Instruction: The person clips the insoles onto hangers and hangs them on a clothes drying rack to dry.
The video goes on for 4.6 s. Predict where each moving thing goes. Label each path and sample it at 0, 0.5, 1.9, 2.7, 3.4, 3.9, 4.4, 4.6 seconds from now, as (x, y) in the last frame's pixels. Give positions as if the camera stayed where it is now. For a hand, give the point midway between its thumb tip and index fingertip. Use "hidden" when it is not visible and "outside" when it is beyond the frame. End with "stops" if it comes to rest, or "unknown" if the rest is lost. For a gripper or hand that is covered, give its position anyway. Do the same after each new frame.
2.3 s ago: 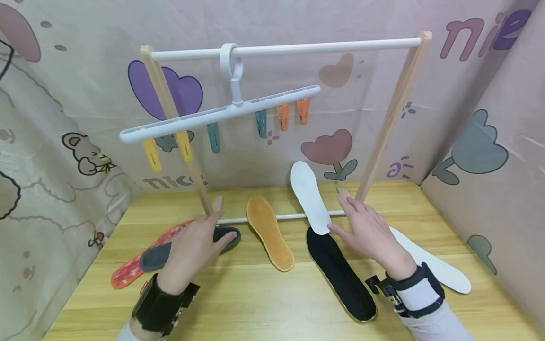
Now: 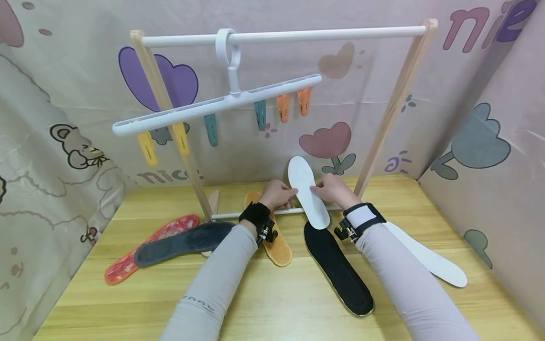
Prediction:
white insole: (307, 192) (307, 193) (306, 192) (303, 192) (300, 195) (297, 199) (291, 201) (291, 203)
left hand: (300, 196) (303, 198) (302, 197) (298, 196) (296, 198) (293, 201) (287, 205) (285, 206)
right hand: (319, 194) (318, 193) (321, 191) (318, 191) (317, 194) (313, 200) (306, 202) (305, 204)

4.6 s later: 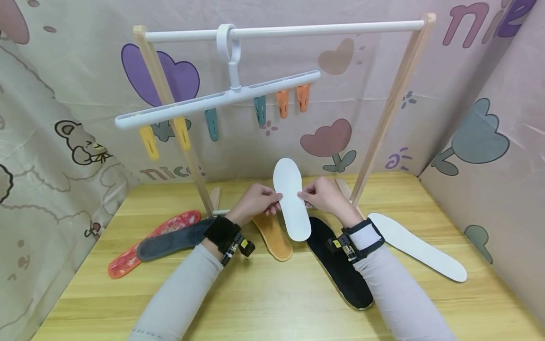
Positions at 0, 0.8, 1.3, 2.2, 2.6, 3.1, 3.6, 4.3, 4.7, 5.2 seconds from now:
white insole: (291, 199) (284, 209) (280, 211) (276, 214) (274, 216) (268, 217) (263, 219) (249, 226) (243, 228) (235, 229)
left hand: (286, 202) (278, 212) (274, 216) (270, 220) (267, 222) (261, 224) (252, 218) (230, 204) (224, 201) (217, 204)
right hand: (306, 200) (300, 211) (295, 214) (293, 217) (289, 219) (285, 221) (277, 224) (265, 232) (259, 233) (251, 236)

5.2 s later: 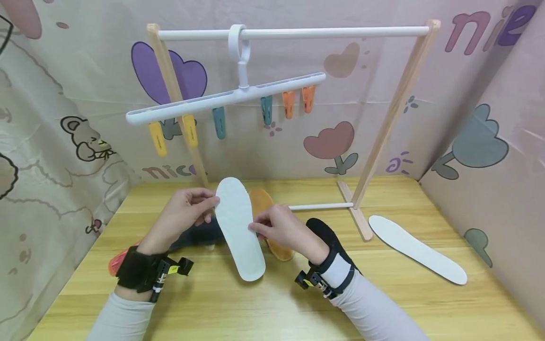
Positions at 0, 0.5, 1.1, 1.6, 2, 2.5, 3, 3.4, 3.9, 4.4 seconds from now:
white insole: (238, 228) (232, 229) (225, 230) (216, 230) (210, 230) (203, 227) (195, 225) (190, 222) (185, 221) (182, 219)
left hand: (221, 202) (215, 203) (208, 205) (201, 204) (193, 200) (184, 199) (176, 196) (171, 195) (165, 193) (160, 193)
right hand: (255, 235) (248, 237) (242, 239) (234, 238) (228, 238) (223, 224) (214, 209) (211, 195) (195, 179) (179, 167)

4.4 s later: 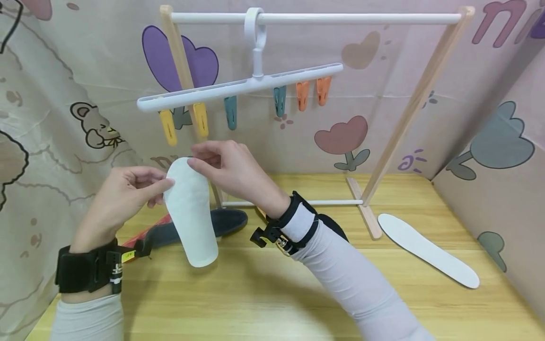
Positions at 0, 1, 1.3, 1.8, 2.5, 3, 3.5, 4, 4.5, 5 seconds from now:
white insole: (191, 211) (188, 210) (187, 209) (186, 209) (187, 208) (187, 208) (187, 208) (188, 202) (188, 197) (186, 198)
left hand: (170, 184) (167, 182) (165, 182) (165, 181) (166, 181) (166, 182) (166, 181) (167, 177) (166, 172) (166, 171)
right hand: (190, 158) (171, 125) (167, 120) (166, 117) (165, 118) (164, 109) (159, 107) (159, 111) (160, 111) (159, 116)

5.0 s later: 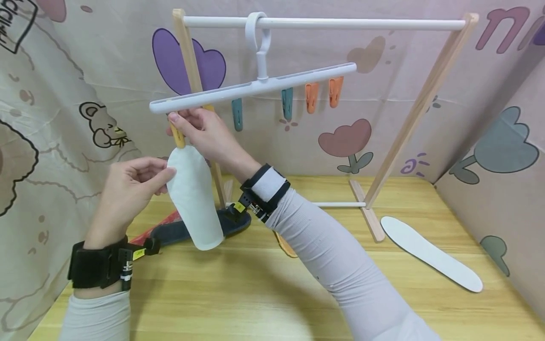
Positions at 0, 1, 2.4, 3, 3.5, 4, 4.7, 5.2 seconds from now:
white insole: (193, 197) (194, 192) (193, 190) (192, 188) (192, 184) (195, 181) (195, 179) (195, 173)
right hand: (169, 116) (169, 118) (168, 121) (175, 123) (182, 135) (192, 142) (208, 155) (218, 165)

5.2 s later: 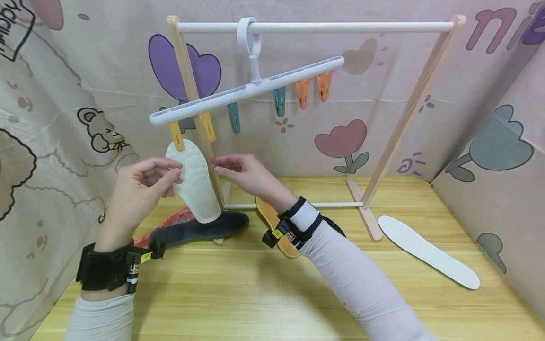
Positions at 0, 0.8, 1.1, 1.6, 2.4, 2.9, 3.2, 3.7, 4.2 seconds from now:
left hand: (180, 170) (221, 192) (234, 201) (240, 207) (231, 211) (226, 211) (224, 211) stops
right hand: (215, 167) (229, 195) (233, 208) (235, 223) (236, 235) (236, 242) stops

